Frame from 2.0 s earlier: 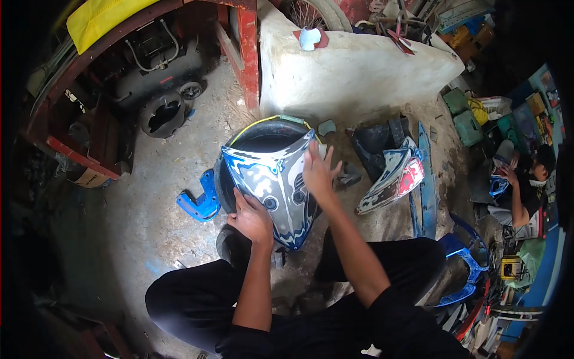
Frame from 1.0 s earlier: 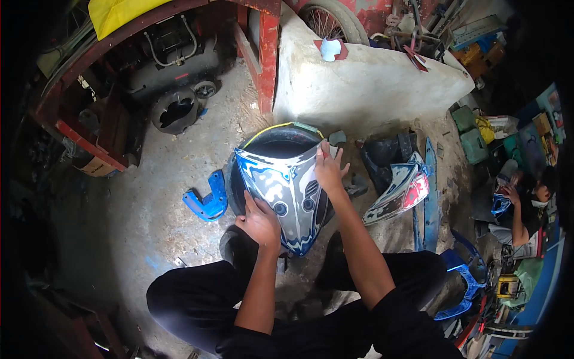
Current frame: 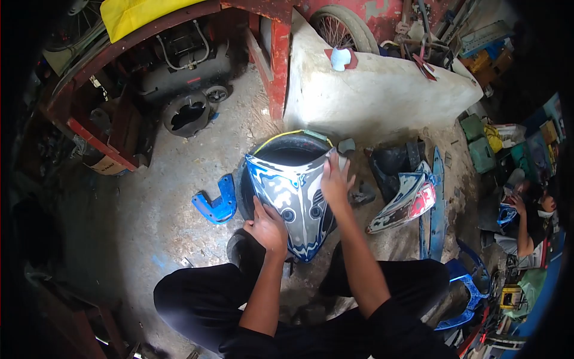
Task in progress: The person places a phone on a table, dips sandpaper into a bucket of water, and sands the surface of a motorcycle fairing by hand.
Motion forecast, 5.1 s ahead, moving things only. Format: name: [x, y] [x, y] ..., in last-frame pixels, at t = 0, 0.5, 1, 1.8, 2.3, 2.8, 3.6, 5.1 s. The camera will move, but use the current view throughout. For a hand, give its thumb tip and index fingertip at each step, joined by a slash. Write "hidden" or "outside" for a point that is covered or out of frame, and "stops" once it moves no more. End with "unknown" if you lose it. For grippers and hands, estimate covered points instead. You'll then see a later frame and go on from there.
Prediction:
small folded sandpaper piece: [340, 164] [340, 168] [339, 171] [334, 155] [333, 175] [338, 174] [335, 187] [328, 188]

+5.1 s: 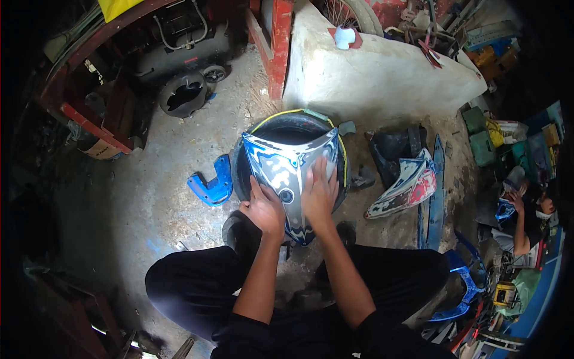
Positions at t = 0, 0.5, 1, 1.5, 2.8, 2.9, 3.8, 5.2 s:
small folded sandpaper piece: [328, 169] [336, 161] [339, 153] [343, 142] [344, 139] [339, 153] [340, 147] [341, 152]
right hand: [308, 173]/[321, 157] [316, 160]/[328, 148] [321, 157]/[331, 145] [328, 141]/[338, 132] [329, 136]/[338, 129] [322, 155]/[332, 143] [323, 148]/[330, 136] [327, 153]/[334, 142]

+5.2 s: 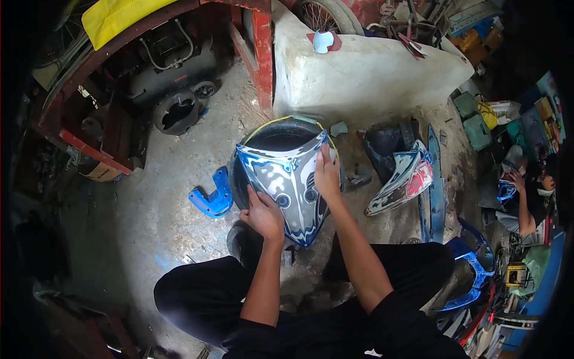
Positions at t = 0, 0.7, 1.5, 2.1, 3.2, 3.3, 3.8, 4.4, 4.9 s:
blue and grey sanded motorcycle fairing: [291, 183] [288, 182] [288, 182] [289, 184] [289, 181] [289, 181] [274, 191] [273, 168] [273, 167]
small folded sandpaper piece: [332, 153] [325, 167] [329, 159] [332, 143] [330, 165] [331, 168] [318, 184] [297, 170] [282, 161]
left hand: [260, 194]/[250, 187] [259, 193]/[248, 186] [257, 193]/[247, 185] [259, 195]/[248, 188] [259, 193]/[248, 187] [259, 194]/[250, 190] [242, 175]/[237, 175] [265, 163]/[257, 167] [266, 163]/[260, 163]
right hand: [319, 156]/[324, 144] [310, 167]/[316, 153] [311, 158]/[320, 145] [316, 147]/[324, 135] [315, 172]/[321, 157] [317, 175]/[321, 161] [312, 179]/[308, 182] [293, 173]/[292, 178] [281, 160]/[275, 162]

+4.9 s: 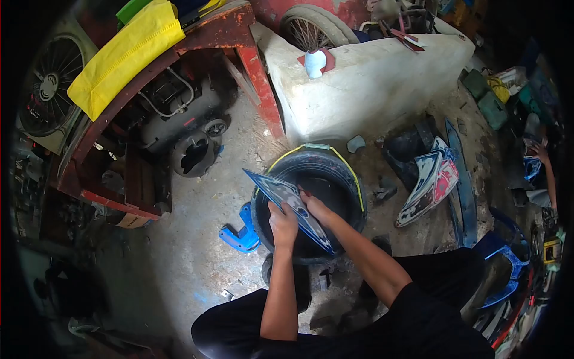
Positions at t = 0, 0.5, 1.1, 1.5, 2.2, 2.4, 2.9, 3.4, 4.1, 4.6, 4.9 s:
blue and grey sanded motorcycle fairing: [292, 205] [283, 214] [297, 207] [298, 211] [293, 211] [293, 212] [288, 214] [291, 215] [294, 217] stops
small folded sandpaper piece: [302, 192] [317, 208] [339, 202] [341, 199] [309, 184] [319, 183] [296, 199] [301, 191] [318, 167] [321, 173] [320, 163]
left hand: [284, 202]/[279, 202] [262, 214]/[263, 209] [269, 222]/[264, 221] [278, 229]/[257, 225] [283, 217]/[268, 204] [280, 220]/[268, 206] [272, 224]/[258, 212] unknown
right hand: [301, 192]/[295, 194] [313, 208]/[307, 202] [335, 199]/[332, 194] [337, 207]/[338, 194] [302, 204]/[299, 185] [312, 199]/[310, 181] [294, 219]/[287, 202] [294, 209]/[291, 193] [307, 178]/[308, 162] [310, 183]/[310, 167] [311, 173]/[311, 160]

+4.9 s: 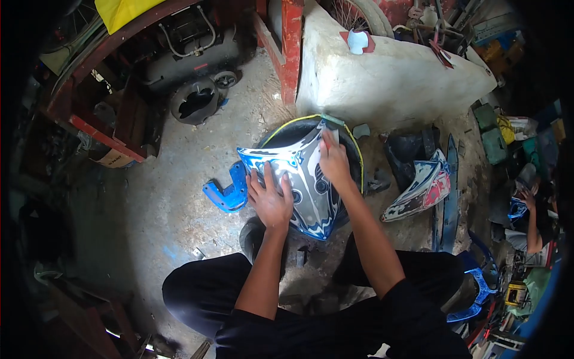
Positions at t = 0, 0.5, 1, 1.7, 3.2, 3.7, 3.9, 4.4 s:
blue and grey sanded motorcycle fairing: [300, 178] [300, 180] [302, 180] [301, 203] [308, 214] stops
small folded sandpaper piece: [333, 136] [335, 142] [344, 160] [343, 184] [354, 220] [353, 203] [358, 183] [350, 174]
black bucket with yellow handle: [309, 168] [309, 168] [307, 172] [303, 191] [308, 202] stops
left hand: [284, 177]/[266, 164] [278, 178]/[262, 166] [281, 219]/[266, 214] [288, 245]/[280, 244] [279, 185]/[260, 173] [275, 202]/[259, 191] [288, 202]/[272, 185] [322, 198]/[312, 178]
right hand: [322, 143]/[324, 131] [327, 150]/[326, 138] [339, 164]/[337, 153] [339, 186]/[336, 176] [351, 216]/[349, 207] [349, 210]/[350, 197] [350, 193]/[357, 175] [338, 184]/[346, 168]

